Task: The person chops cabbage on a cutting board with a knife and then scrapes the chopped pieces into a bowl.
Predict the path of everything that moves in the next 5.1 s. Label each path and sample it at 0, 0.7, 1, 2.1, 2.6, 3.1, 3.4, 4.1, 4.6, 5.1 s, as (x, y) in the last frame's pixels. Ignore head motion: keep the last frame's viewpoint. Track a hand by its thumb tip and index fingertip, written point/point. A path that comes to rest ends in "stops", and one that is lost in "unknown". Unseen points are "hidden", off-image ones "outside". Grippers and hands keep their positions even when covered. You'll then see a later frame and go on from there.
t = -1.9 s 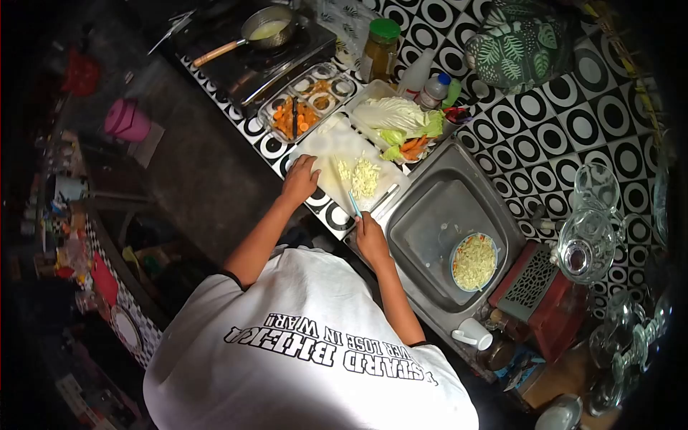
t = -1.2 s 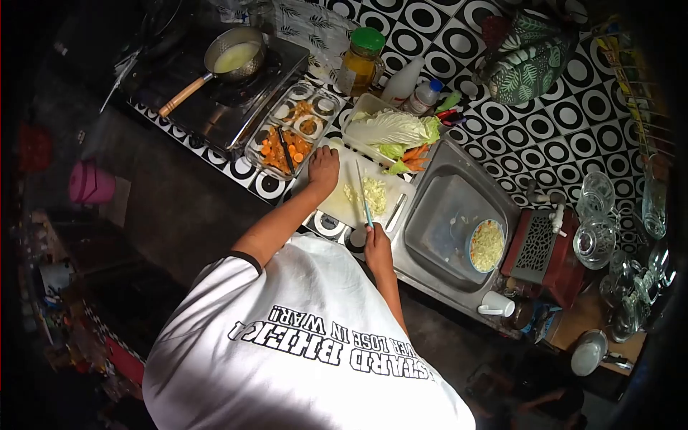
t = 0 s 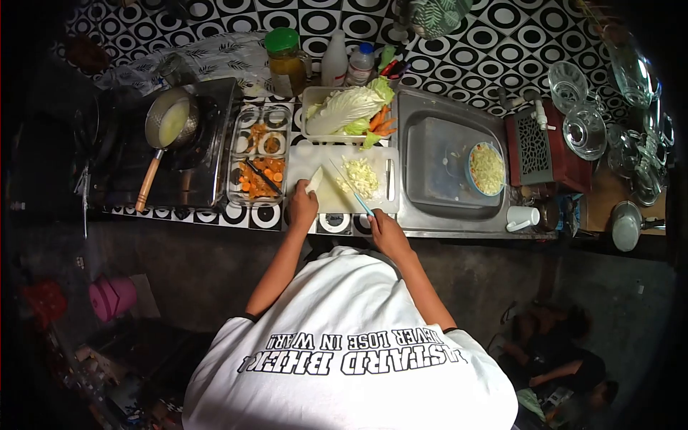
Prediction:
knife with light blue handle: (354, 191) (357, 212) (346, 211) (332, 210) (334, 206) (337, 205) (334, 200) stops
right hand: (370, 216)/(374, 219) (381, 233)/(379, 233) (369, 231)/(367, 228) (346, 231)/(346, 232) (351, 233)/(345, 213) (356, 230)/(346, 209) (354, 230)/(345, 206) (354, 233)/(341, 207) (357, 238)/(343, 209) (357, 247)/(345, 216)

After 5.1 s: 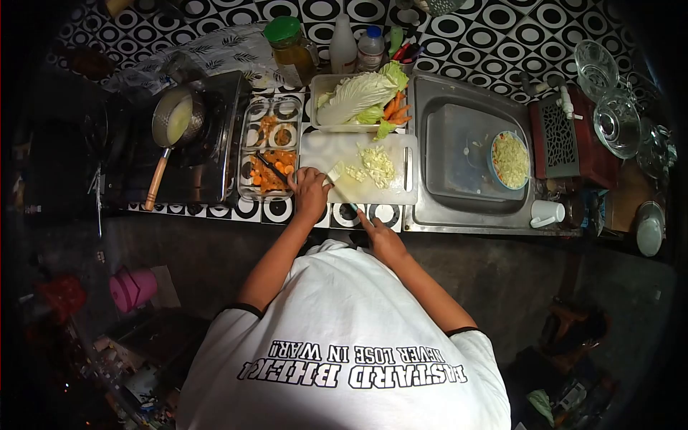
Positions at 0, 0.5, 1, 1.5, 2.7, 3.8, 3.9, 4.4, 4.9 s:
knife with light blue handle: (345, 197) (343, 195) (351, 199) (346, 189) (363, 199) (374, 192) (373, 191) (373, 203) (370, 201)
pale cabbage stem piece: (331, 175) (329, 177) (325, 185) (329, 204) hidden (335, 187) stops
short pale cabbage stem chunk: hidden hidden (335, 170) (335, 170) (322, 157) stops
left hand: (329, 187)/(325, 179) (329, 186)/(324, 176) (329, 190)/(321, 182) (334, 208)/(325, 200) (334, 181)/(329, 160) (335, 192)/(332, 179) (336, 193)/(332, 180) (340, 192)/(335, 177) (343, 191)/(337, 180)
right hand: (372, 242)/(359, 209) (366, 230)/(353, 200) (377, 228)/(364, 205) (376, 215)/(361, 194) (375, 240)/(375, 216) (393, 226)/(387, 203) (394, 226)/(387, 202) (404, 230)/(393, 210) (398, 226)/(385, 208)

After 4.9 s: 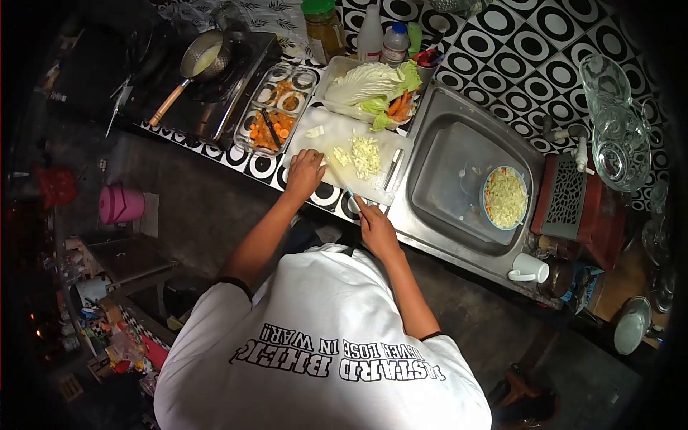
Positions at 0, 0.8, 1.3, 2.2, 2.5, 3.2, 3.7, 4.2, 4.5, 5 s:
right hand: (363, 218)/(356, 196) (355, 215)/(352, 193) (358, 214)/(356, 195) (359, 214)/(356, 195) (357, 216)/(356, 197) (353, 220)/(353, 199) stops

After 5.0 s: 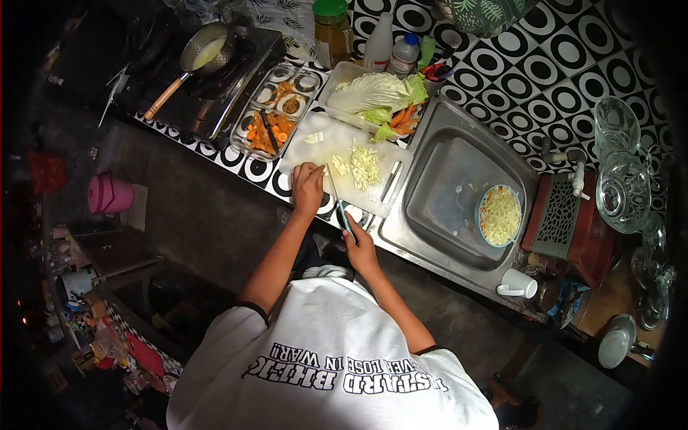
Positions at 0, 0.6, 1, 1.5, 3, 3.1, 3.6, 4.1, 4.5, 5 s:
knife with light blue handle: (338, 199) (412, 194) (357, 200) (386, 177) (370, 175) (350, 181) (333, 190) (331, 190) (331, 190) (335, 194)
right hand: (344, 231)/(347, 212) (400, 227)/(408, 208) (361, 233)/(365, 214) (383, 206)/(389, 186) (377, 197)/(378, 179) (360, 209)/(359, 194) (343, 220)/(342, 200) (342, 221)/(342, 202) (341, 225)/(341, 201) (344, 229)/(343, 204)

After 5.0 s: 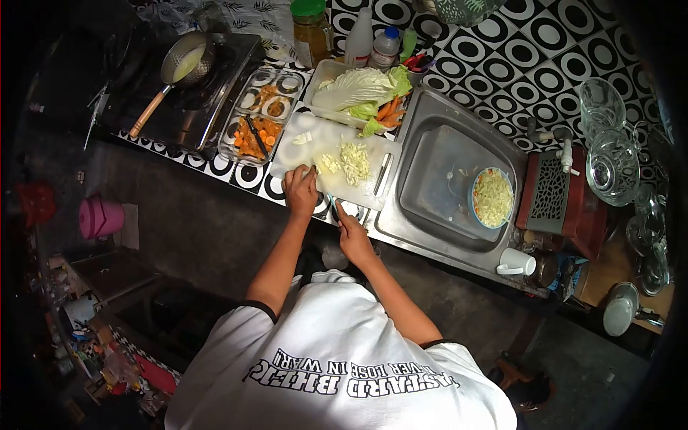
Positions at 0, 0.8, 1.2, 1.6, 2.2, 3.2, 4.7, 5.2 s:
knife with light blue handle: (329, 192) (325, 187) (326, 187) (322, 184) (333, 195) (325, 199) (323, 192) (320, 182)

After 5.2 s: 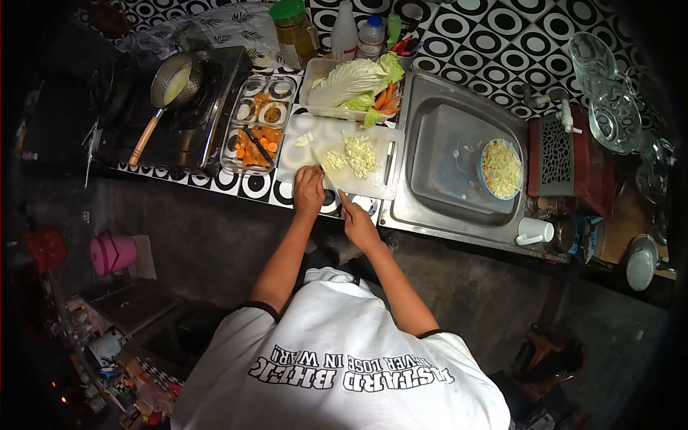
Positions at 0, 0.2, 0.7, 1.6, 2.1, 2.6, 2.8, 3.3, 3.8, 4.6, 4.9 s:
knife with light blue handle: (329, 180) (339, 198) (340, 190) (334, 195) (333, 196) (333, 196) (333, 195) (333, 192) (329, 186) (339, 187) (333, 190)
right hand: (346, 214)/(341, 190) (353, 230)/(349, 206) (357, 226)/(353, 202) (351, 228)/(347, 205) (351, 231)/(346, 206) (352, 231)/(345, 205) (353, 230)/(346, 204) (355, 230)/(345, 203) (347, 221)/(341, 198) (354, 222)/(352, 198) (349, 223)/(346, 200)

